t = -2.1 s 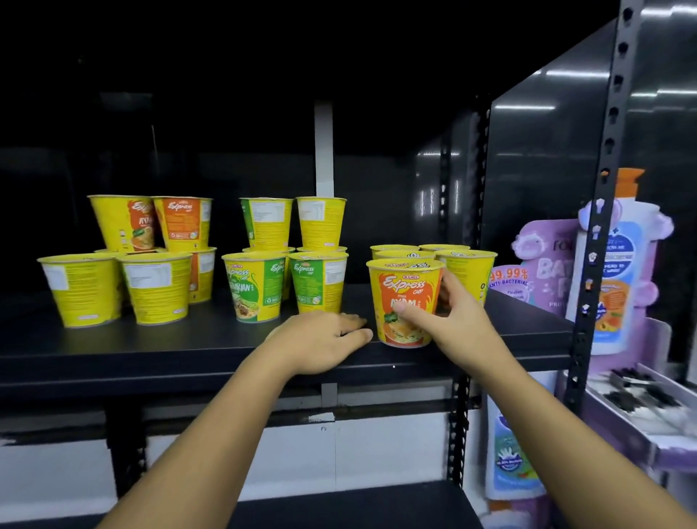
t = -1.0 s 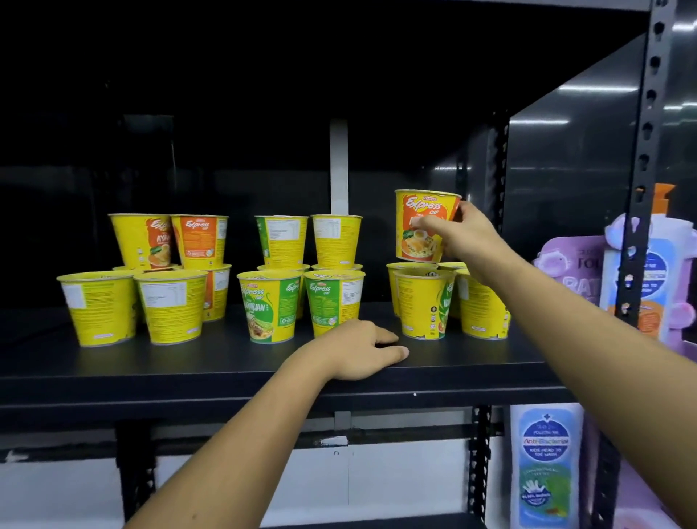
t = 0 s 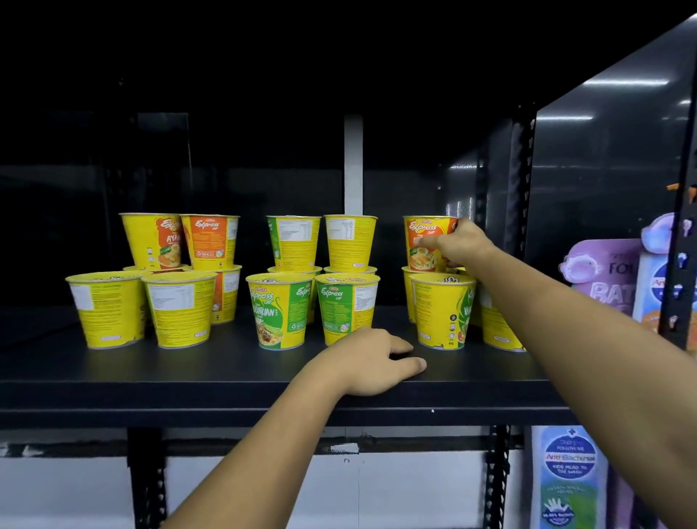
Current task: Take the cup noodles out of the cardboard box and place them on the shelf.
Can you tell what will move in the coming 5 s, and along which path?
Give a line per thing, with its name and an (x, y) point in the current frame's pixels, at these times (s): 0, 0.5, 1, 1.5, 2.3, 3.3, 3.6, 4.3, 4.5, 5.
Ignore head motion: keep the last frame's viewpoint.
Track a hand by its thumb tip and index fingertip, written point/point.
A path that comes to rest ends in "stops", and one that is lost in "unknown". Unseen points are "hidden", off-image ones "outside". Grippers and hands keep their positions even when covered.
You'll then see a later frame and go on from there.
left hand: (423, 358)/(413, 344) (422, 358)/(412, 344) (419, 357)/(412, 338) (465, 320)/(398, 283) (446, 320)/(417, 299) (415, 363)/(409, 366) (312, 360)/(311, 358) (289, 323)/(265, 294) (282, 320)/(266, 297) (280, 319)/(271, 300)
right hand: (415, 241)/(444, 231) (418, 246)/(440, 241) (493, 283)/(493, 270) (515, 322)/(550, 286) (512, 326)/(520, 309) (435, 380)/(419, 378) (363, 364)/(368, 366) (327, 330)/(358, 303) (332, 326)/(357, 301) (334, 324)/(356, 306)

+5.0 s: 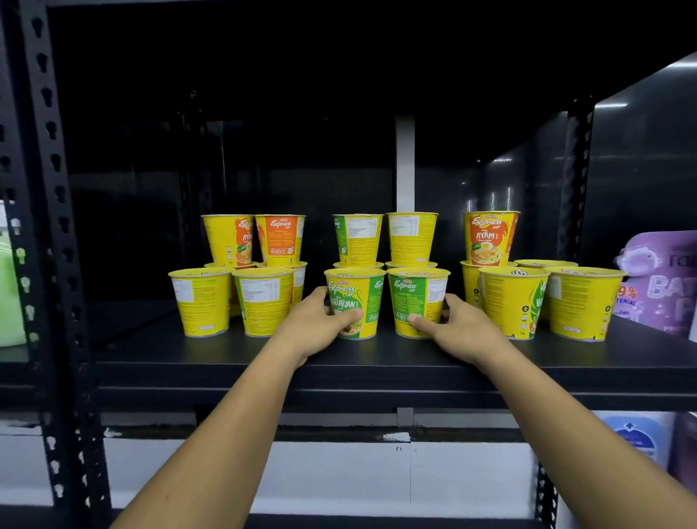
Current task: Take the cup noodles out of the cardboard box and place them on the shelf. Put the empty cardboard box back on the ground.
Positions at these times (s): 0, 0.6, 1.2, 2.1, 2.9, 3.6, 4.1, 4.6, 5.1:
left hand: (362, 310)/(347, 293) (352, 302)/(337, 320) (361, 367)/(357, 363) outside outside unknown
right hand: (411, 314)/(426, 298) (417, 308)/(439, 320) (412, 367)/(408, 360) outside outside unknown

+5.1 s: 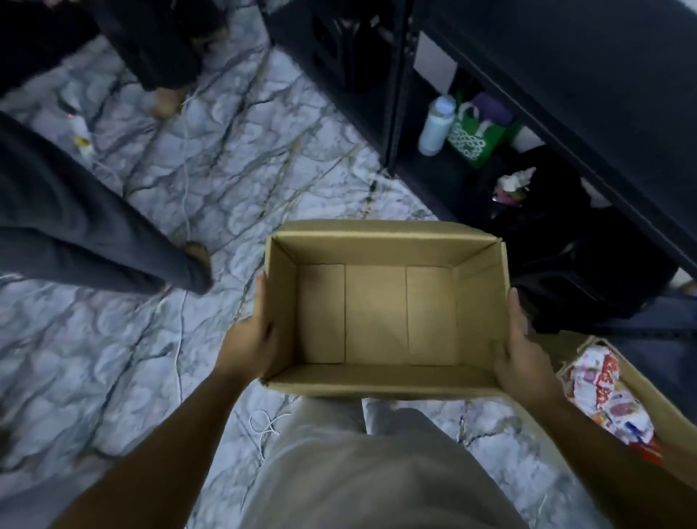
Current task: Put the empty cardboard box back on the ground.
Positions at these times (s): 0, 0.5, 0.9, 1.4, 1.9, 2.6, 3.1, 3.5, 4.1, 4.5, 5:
plain open cardboard box: (383, 311) (263, 333) (219, 308) (199, 227) (172, 153) (226, 67) (239, 42) (245, 58) (306, 127) (328, 135) (331, 139)
left hand: (271, 327)/(254, 275) (160, 406)/(106, 368) (121, 387)/(61, 346) (98, 294)/(43, 256) (72, 180)/(34, 140) (145, 27)/outside outside (199, 10)/outside (268, 93)/(282, 76) (295, 101)/(308, 84) (297, 107)/(309, 86)
right hand: (498, 341)/(525, 291) (373, 287)/(361, 237) (327, 248)/(303, 200) (299, 174)/(280, 126) (275, 133)/(271, 84) (300, 106)/(334, 80) (281, 108)/(318, 73) (285, 118)/(319, 88) (339, 171)/(364, 155) (354, 182)/(379, 167) (355, 185)/(378, 170)

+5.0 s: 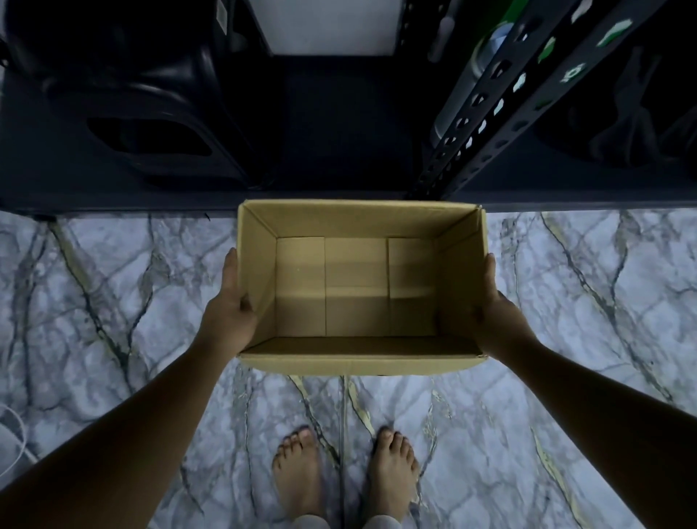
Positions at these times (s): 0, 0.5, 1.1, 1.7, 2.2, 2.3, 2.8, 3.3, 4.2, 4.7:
plain open cardboard box: (362, 287) (360, 273) (357, 271) (357, 257) stops
left hand: (245, 298)/(226, 247) (242, 284)/(223, 237) (247, 286)/(226, 252) (313, 478)/(295, 394) unknown
right hand: (478, 309)/(495, 254) (469, 301)/(486, 243) (457, 298)/(473, 250) (455, 494)/(467, 414) unknown

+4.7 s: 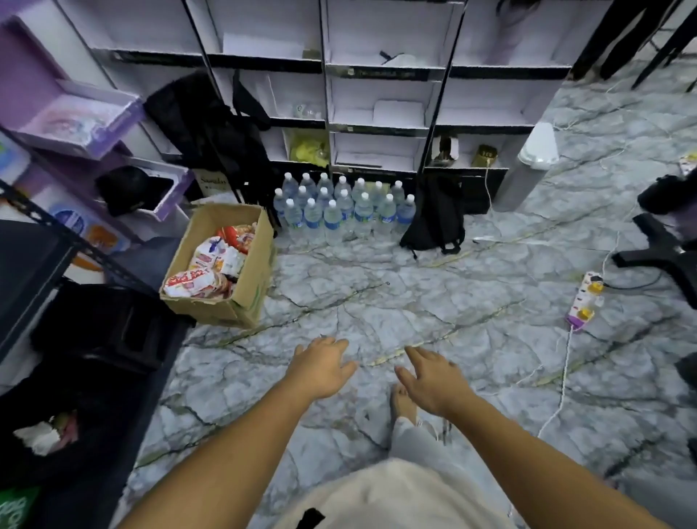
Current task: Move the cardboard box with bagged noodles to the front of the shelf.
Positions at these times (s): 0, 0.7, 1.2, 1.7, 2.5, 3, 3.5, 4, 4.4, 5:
cardboard box of bagged noodles: (219, 264) (219, 264) (219, 264) (219, 264) (219, 264) (224, 267) (229, 270) (228, 270) (226, 271) (259, 264)
left hand: (355, 360)/(345, 343) (321, 261)/(305, 259) (263, 217)/(247, 223) (227, 190)/(217, 209) (214, 254)/(196, 267) unknown
right hand: (397, 365)/(407, 343) (360, 238)/(357, 227) (294, 183)/(287, 176) (253, 159)/(238, 156) (229, 193)/(217, 190) unknown

